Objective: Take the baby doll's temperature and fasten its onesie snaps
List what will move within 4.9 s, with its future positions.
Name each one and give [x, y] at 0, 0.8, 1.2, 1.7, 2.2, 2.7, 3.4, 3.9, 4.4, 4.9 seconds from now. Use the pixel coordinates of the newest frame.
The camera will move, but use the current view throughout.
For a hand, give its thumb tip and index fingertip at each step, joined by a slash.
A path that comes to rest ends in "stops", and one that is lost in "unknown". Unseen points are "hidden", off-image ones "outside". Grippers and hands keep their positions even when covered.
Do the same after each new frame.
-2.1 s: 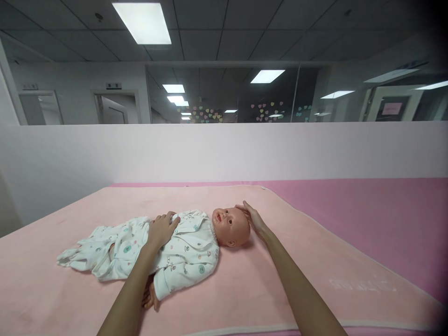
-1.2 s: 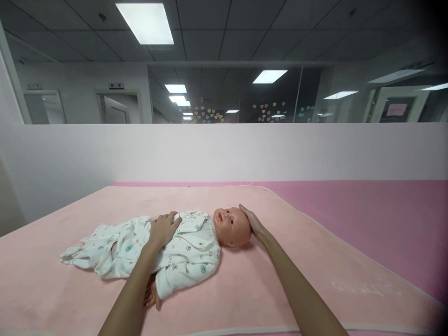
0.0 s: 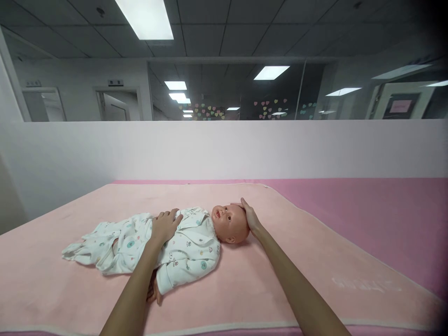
clear pen-like thermometer with blue cap: hidden hidden hidden [208, 209] [235, 231] [242, 265] [238, 259] stops
left hand: [180, 216]/[179, 212] [182, 216]/[180, 209] [182, 216]/[180, 209] [182, 208]/[185, 207] [194, 213]/[197, 214] [201, 223]/[202, 221] [198, 221]/[201, 219] [198, 225]/[202, 221] [196, 223]/[202, 219] [195, 223]/[202, 215]
right hand: [241, 198]/[231, 206] [210, 218]/[206, 218] [213, 216]/[206, 217] [230, 205]/[226, 201] [254, 233]/[251, 226] [256, 287]/[253, 287] [203, 226]/[197, 227] [202, 226]/[198, 225] [204, 226]/[197, 221] [202, 227]/[196, 221]

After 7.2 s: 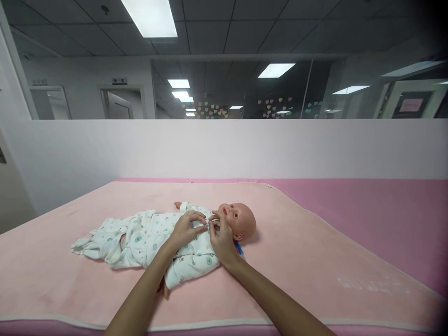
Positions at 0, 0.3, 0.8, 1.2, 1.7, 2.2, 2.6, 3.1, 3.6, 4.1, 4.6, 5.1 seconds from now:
left hand: [208, 226]/[207, 224] [208, 226]/[207, 225] [207, 226]/[208, 225] [193, 209]/[193, 209] [186, 219]/[192, 220] [182, 224]/[188, 222] [187, 227]/[190, 224] stops
right hand: [212, 222]/[212, 213] [212, 223]/[210, 216] [212, 224]/[206, 222] [211, 226]/[205, 226] [206, 228]/[201, 227] [194, 226]/[192, 225] stops

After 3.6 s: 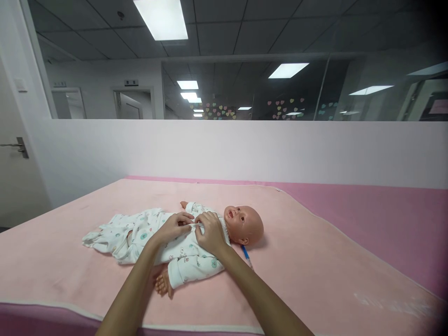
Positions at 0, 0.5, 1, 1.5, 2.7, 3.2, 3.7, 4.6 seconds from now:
left hand: [192, 227]/[194, 228] [192, 226]/[193, 226] [193, 228]/[195, 226] [192, 230]/[194, 226] [175, 227]/[178, 230] [174, 231]/[179, 229] stops
right hand: [200, 227]/[196, 225] [200, 227]/[196, 224] [201, 226]/[196, 224] [199, 226]/[195, 224] [198, 226]/[194, 226] [177, 230]/[178, 229] [178, 232]/[178, 231] [180, 228]/[179, 229]

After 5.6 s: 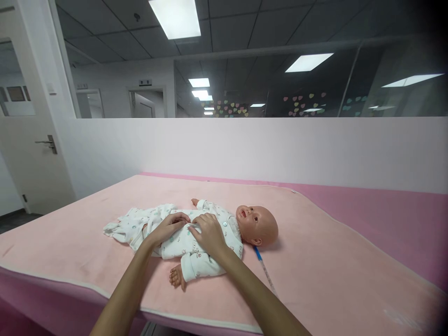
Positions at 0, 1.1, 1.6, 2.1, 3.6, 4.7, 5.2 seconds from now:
clear pen-like thermometer with blue cap: [265, 269] [268, 238] [232, 204] [293, 217] [246, 225] [280, 272] [261, 261]
left hand: [187, 222]/[191, 223] [184, 224]/[191, 227] [184, 224]/[191, 226] [183, 224]/[191, 227] [183, 224]/[190, 227] [177, 204]/[181, 204] [228, 218]/[228, 223]
right hand: [191, 226]/[193, 226] [291, 240]/[288, 248] [249, 172]/[264, 192] [242, 195]/[260, 214] [244, 197]/[260, 214] [290, 269]/[293, 282] [263, 253]/[266, 268]

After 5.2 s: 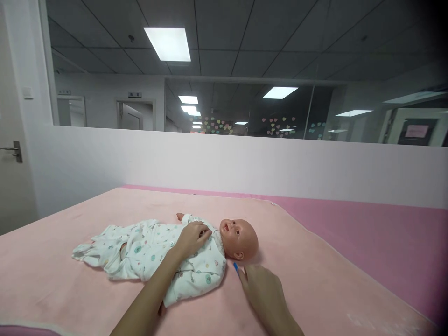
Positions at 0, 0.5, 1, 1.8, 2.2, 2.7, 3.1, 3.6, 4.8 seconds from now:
left hand: [211, 231]/[211, 237] [199, 238]/[201, 240] [202, 238]/[200, 231] [201, 238]/[202, 234] [200, 237]/[204, 235] [201, 240]/[205, 235] [201, 237]/[205, 236] [202, 235]/[205, 235] [190, 242]/[194, 237]
right hand: [243, 266]/[247, 281] [202, 227]/[202, 235] [204, 237]/[200, 237] [206, 242]/[198, 238] [205, 240]/[198, 237] [206, 238]/[198, 233] [205, 238]/[198, 233] [209, 238]/[201, 230] [199, 237]/[194, 237]

